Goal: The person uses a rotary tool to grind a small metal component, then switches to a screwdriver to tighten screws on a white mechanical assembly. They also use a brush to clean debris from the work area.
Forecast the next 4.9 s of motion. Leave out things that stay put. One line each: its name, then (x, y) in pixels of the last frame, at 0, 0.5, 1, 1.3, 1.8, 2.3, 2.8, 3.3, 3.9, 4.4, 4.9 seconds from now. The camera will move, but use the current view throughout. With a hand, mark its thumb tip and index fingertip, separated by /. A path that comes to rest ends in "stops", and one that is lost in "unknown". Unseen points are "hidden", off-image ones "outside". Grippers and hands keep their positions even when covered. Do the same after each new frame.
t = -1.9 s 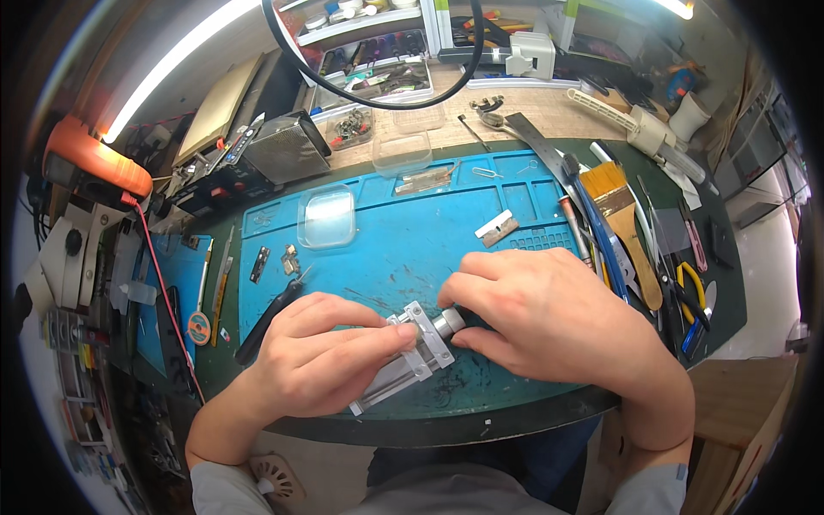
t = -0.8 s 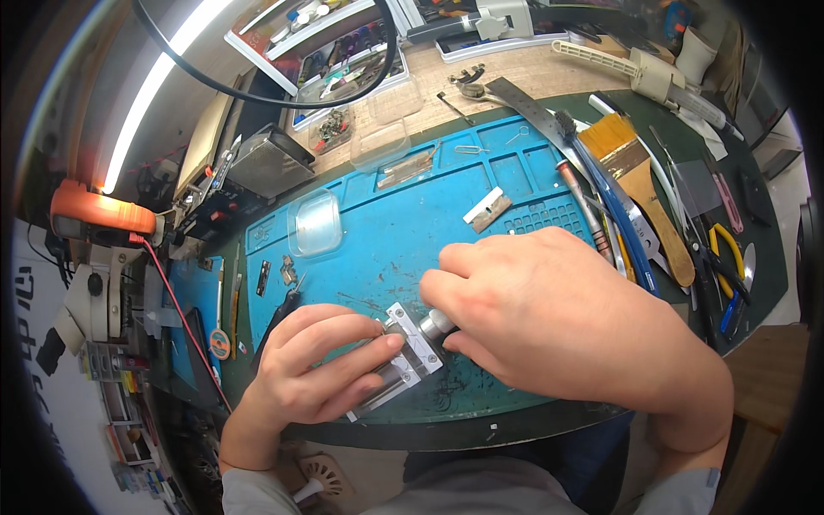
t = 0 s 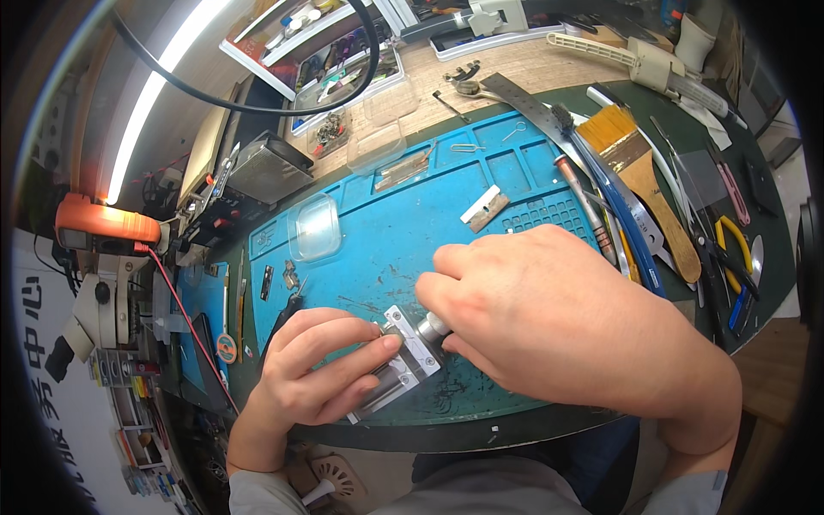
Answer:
small silver metal vise with knob: (394, 364) (394, 365) (395, 365) (394, 365) (394, 365) (395, 366) (396, 366) (395, 366) (395, 365) (374, 372) (380, 367)
right hand: (467, 337)/(474, 311) (463, 336)/(479, 314) (466, 326)/(471, 308) (467, 327)/(473, 310) (458, 329)/(470, 307) (464, 337)/(471, 306) (470, 336)/(472, 308) (461, 331)/(473, 308) (472, 329)/(459, 296) (416, 339)/(423, 327) (435, 333)/(423, 329)

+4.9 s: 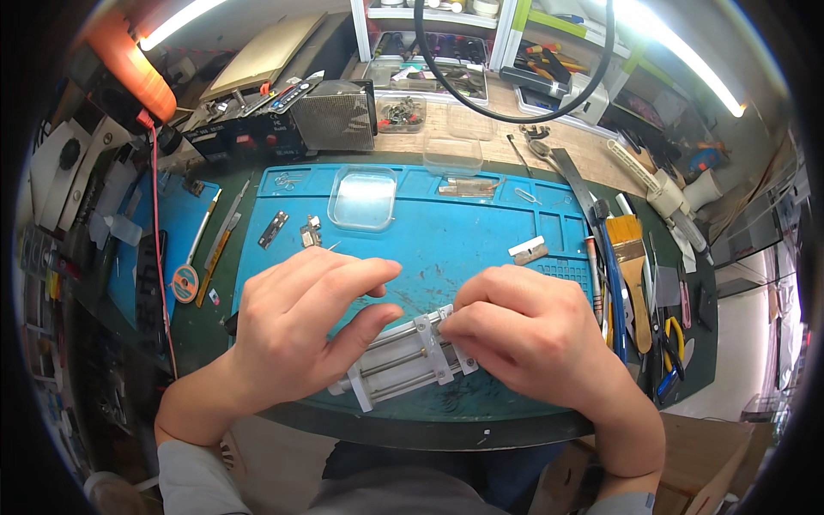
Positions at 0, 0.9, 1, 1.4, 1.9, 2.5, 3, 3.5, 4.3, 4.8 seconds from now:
small silver metal vise with knob: (407, 358) (423, 359) stops
left hand: (390, 310)/(388, 271) (400, 374)/(432, 330) (401, 375)/(433, 329) (406, 385)/(431, 331) (404, 416)/(426, 331) (407, 416)/(424, 333) (409, 421)/(421, 341) (408, 398)/(420, 331) (405, 383)/(421, 329) (408, 396)/(424, 335)
right hand: (469, 338)/(468, 331) (498, 296)/(497, 284) (497, 301)/(497, 289) (492, 336)/(506, 325) (489, 341)/(506, 323) (485, 343)/(500, 325) (486, 342)/(498, 323) (489, 346)/(489, 321) stops

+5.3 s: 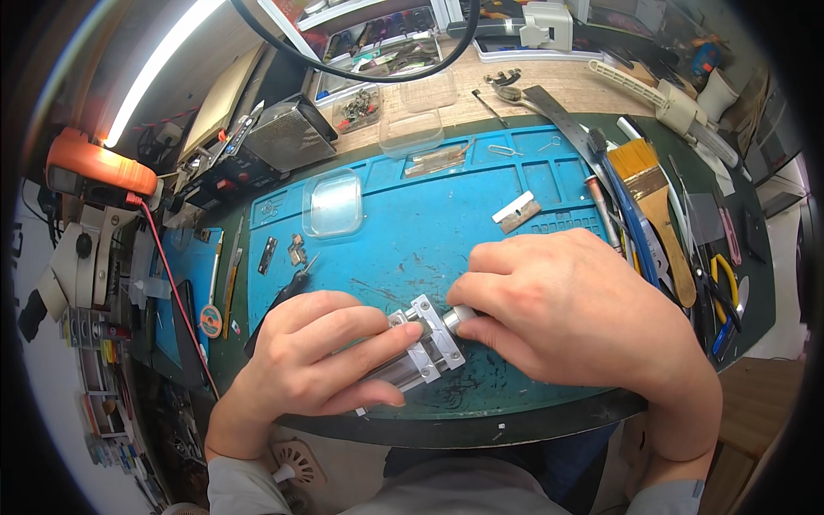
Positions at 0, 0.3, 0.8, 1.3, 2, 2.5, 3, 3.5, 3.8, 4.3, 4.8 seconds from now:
small silver metal vise with knob: (415, 355) (415, 356) (414, 355) (414, 355) (415, 356) (403, 354) (394, 349) (395, 340) (399, 347) stops
tiny dark metal component: hidden hidden hidden hidden hidden (417, 326) (419, 321) (422, 314) (428, 319) stops
left hand: (407, 394)/(412, 331) (405, 394)/(413, 331) (402, 395)/(405, 328) (405, 399)/(414, 338) (410, 396)/(413, 335) (410, 431)/(389, 303) (383, 392)/(395, 302) (384, 387)/(396, 308) (385, 388)/(397, 317) (393, 388)/(402, 319) (394, 389)/(396, 320)
right hand: (487, 329)/(485, 304) (486, 330)/(488, 305) (483, 332)/(487, 307) (489, 341)/(479, 294) (497, 338)/(484, 297) (474, 362)/(418, 278) (447, 367)/(437, 285) (467, 353)/(432, 289) (470, 350)/(438, 295) (481, 354)/(446, 296) (482, 350)/(441, 299)

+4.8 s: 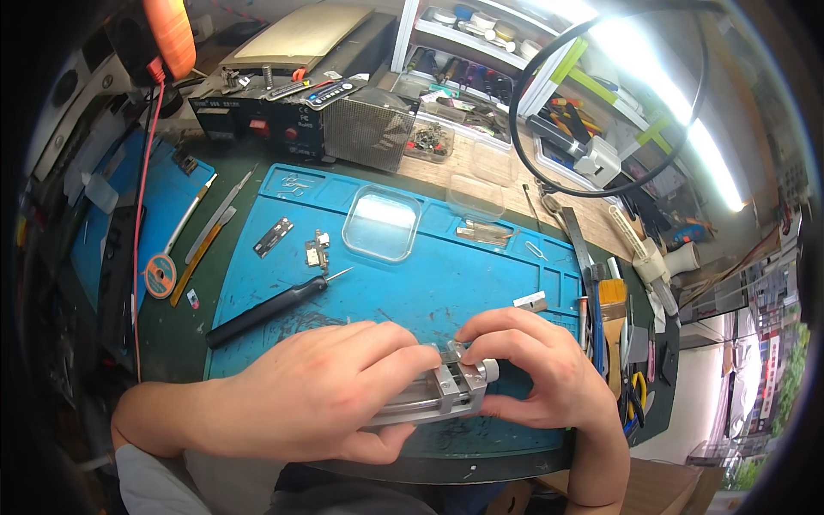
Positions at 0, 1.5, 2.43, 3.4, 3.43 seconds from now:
small silver metal vise with knob: (426, 393) (432, 411) (421, 405) stops
tiny dark metal component: (455, 371) hidden (478, 375) hidden hidden
left hand: (395, 425)/(431, 365) (426, 390)/(465, 362) (448, 379)/(512, 348) (341, 301)/(370, 258) (345, 302)/(376, 258)
right hand: (477, 402)/(474, 356) (476, 401)/(478, 372) (497, 381)/(481, 370) (464, 371)/(452, 365) (468, 369)/(456, 366)

